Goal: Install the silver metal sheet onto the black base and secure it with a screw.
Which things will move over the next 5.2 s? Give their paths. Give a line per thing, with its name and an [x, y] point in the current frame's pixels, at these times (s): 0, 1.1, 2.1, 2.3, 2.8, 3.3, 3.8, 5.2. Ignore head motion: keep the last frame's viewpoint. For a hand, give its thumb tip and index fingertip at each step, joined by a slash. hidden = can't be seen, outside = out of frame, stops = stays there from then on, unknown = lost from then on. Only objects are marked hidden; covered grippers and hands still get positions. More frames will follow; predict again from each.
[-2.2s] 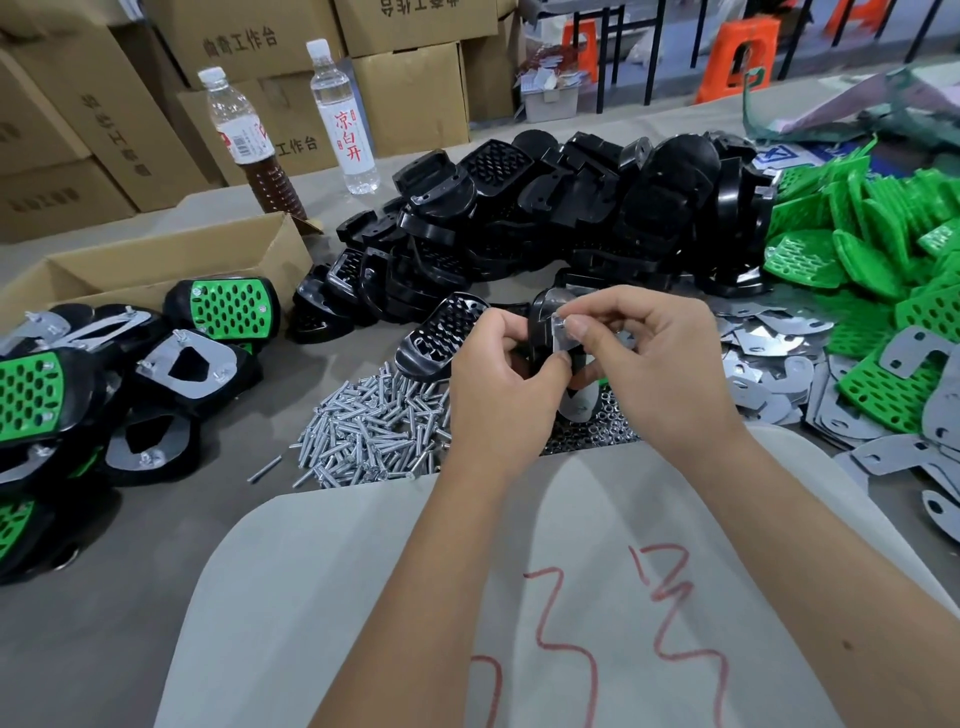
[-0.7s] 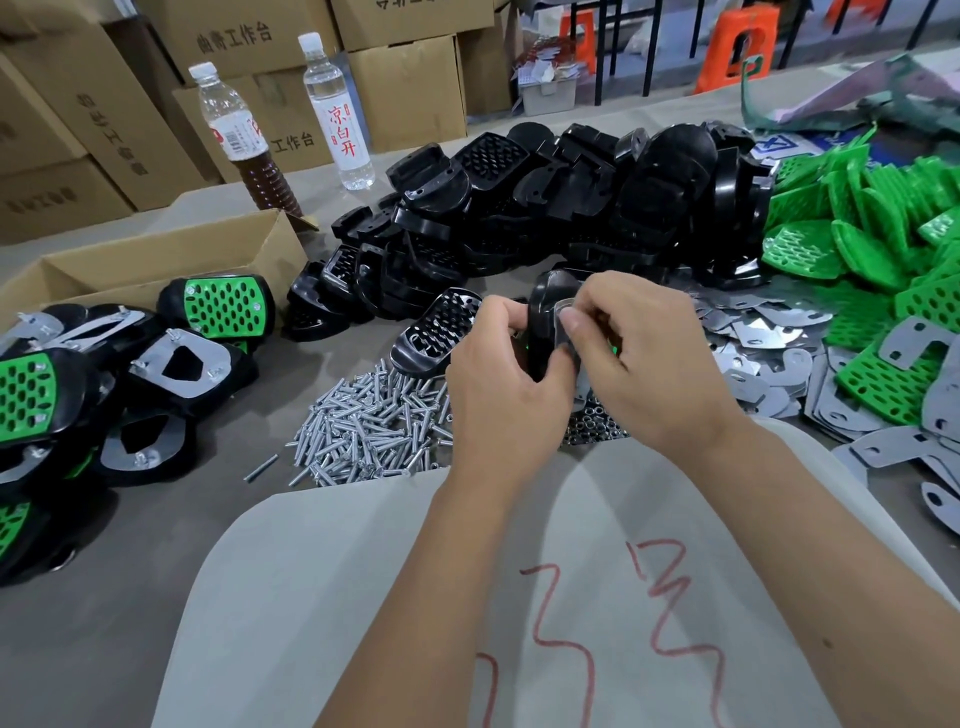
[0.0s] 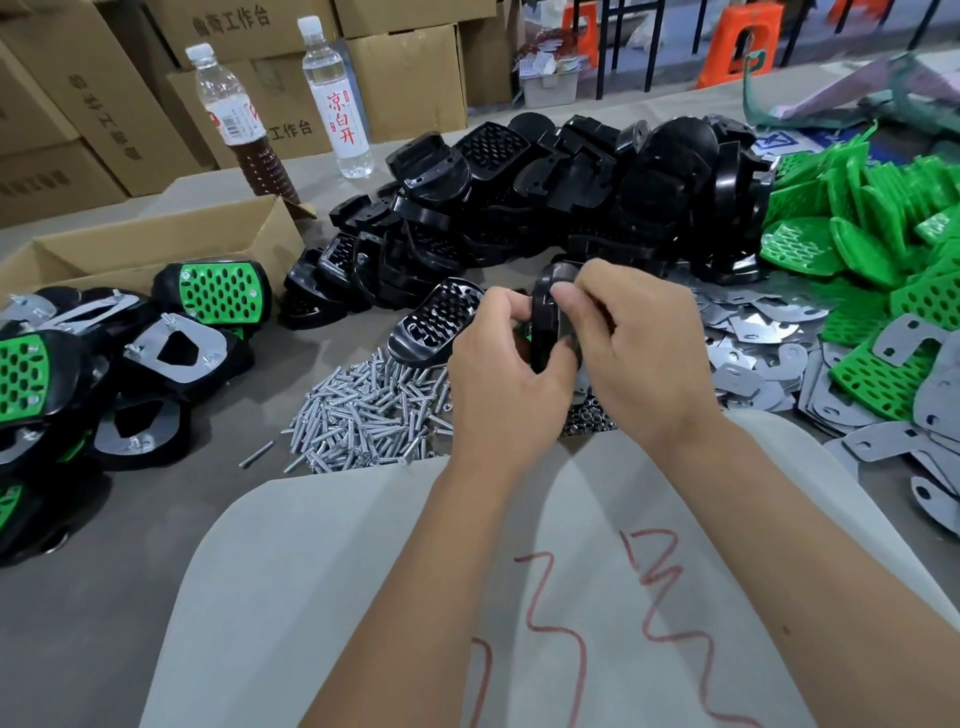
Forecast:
black base with silver plate and green insert: [552, 312] [549, 315] [547, 316] [552, 308] [571, 285] [484, 307] [523, 336] [525, 347]
left hand: [568, 330]/[541, 325] [566, 329]/[537, 324] [568, 320]/[542, 325] [566, 332]/[547, 322] [572, 319]/[556, 288] [482, 311]/[459, 303] [525, 315]/[512, 324] [523, 328]/[503, 342]
right hand: [564, 280]/[587, 327] [577, 274]/[592, 314] [576, 288]/[583, 316] [586, 275]/[589, 321] [605, 256]/[612, 342] [526, 395]/[555, 406] [571, 311]/[570, 296] [565, 320]/[560, 320]

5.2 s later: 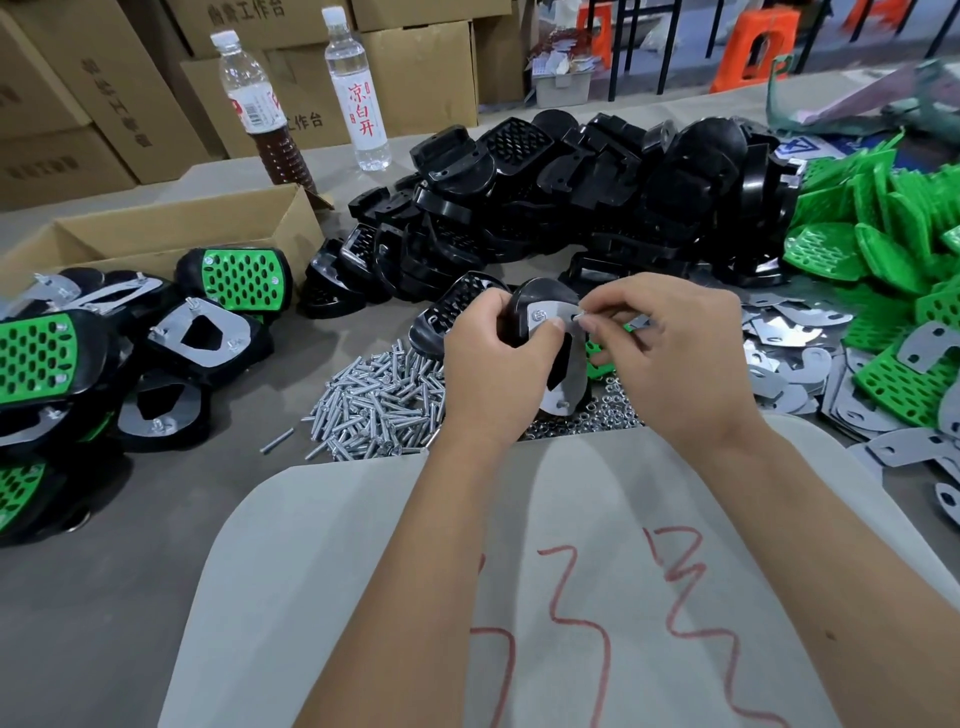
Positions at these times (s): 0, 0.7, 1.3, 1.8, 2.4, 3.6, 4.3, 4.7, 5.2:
black base with silver plate and green insert: [549, 342] [558, 342] [544, 336] [550, 343] [555, 341] [518, 298] [519, 305] [525, 304] [534, 302]
left hand: [547, 323]/[527, 336] [562, 322]/[548, 334] [537, 321]/[540, 322] [545, 326]/[544, 330] [561, 320]/[538, 338] [543, 333]/[502, 291] [541, 332]/[497, 294] [542, 339]/[508, 299] [549, 340]/[518, 297]
right hand: [591, 316]/[587, 316] [577, 294]/[621, 345] [678, 244]/[623, 333] [581, 304]/[567, 306] [586, 304]/[603, 324] [570, 320]/[571, 320] [563, 336]/[567, 333] [566, 343]/[563, 335] [564, 344]/[580, 337]

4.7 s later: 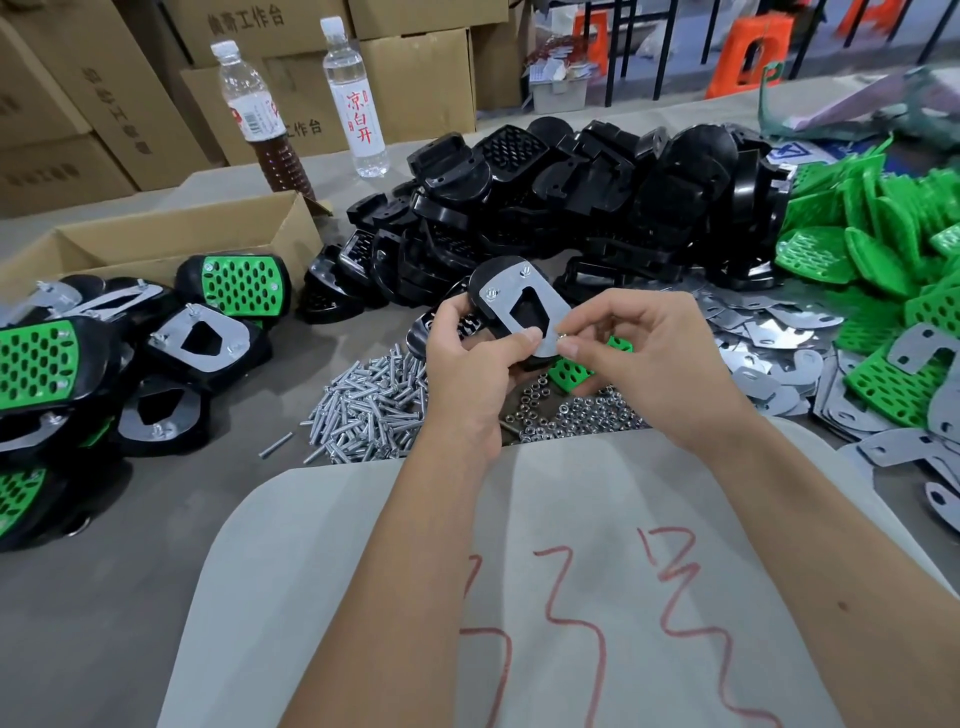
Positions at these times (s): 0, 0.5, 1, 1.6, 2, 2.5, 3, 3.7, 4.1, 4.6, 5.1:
black base with silver plate and green insert: [521, 308] [529, 307] [502, 303] [507, 297] [510, 288] [525, 299] [576, 286] [604, 297] [600, 299] [588, 300] [610, 292]
left hand: [537, 342]/[504, 303] [545, 344]/[513, 301] [523, 326]/[482, 301] [527, 325]/[482, 291] [531, 315]/[496, 285] [531, 315]/[506, 296] [600, 324]/[559, 304] [612, 335]/[603, 286] [629, 336]/[554, 252] [638, 334]/[552, 271] [519, 322]/[539, 303]
right hand: [561, 346]/[558, 338] [559, 347]/[575, 341] [579, 291]/[575, 360] [553, 326]/[574, 323] [559, 320]/[566, 328] [569, 310]/[596, 342] [630, 297]/[634, 356] [637, 271]/[637, 309] [649, 274]/[595, 285] [652, 242]/[564, 282] [629, 280]/[601, 277]

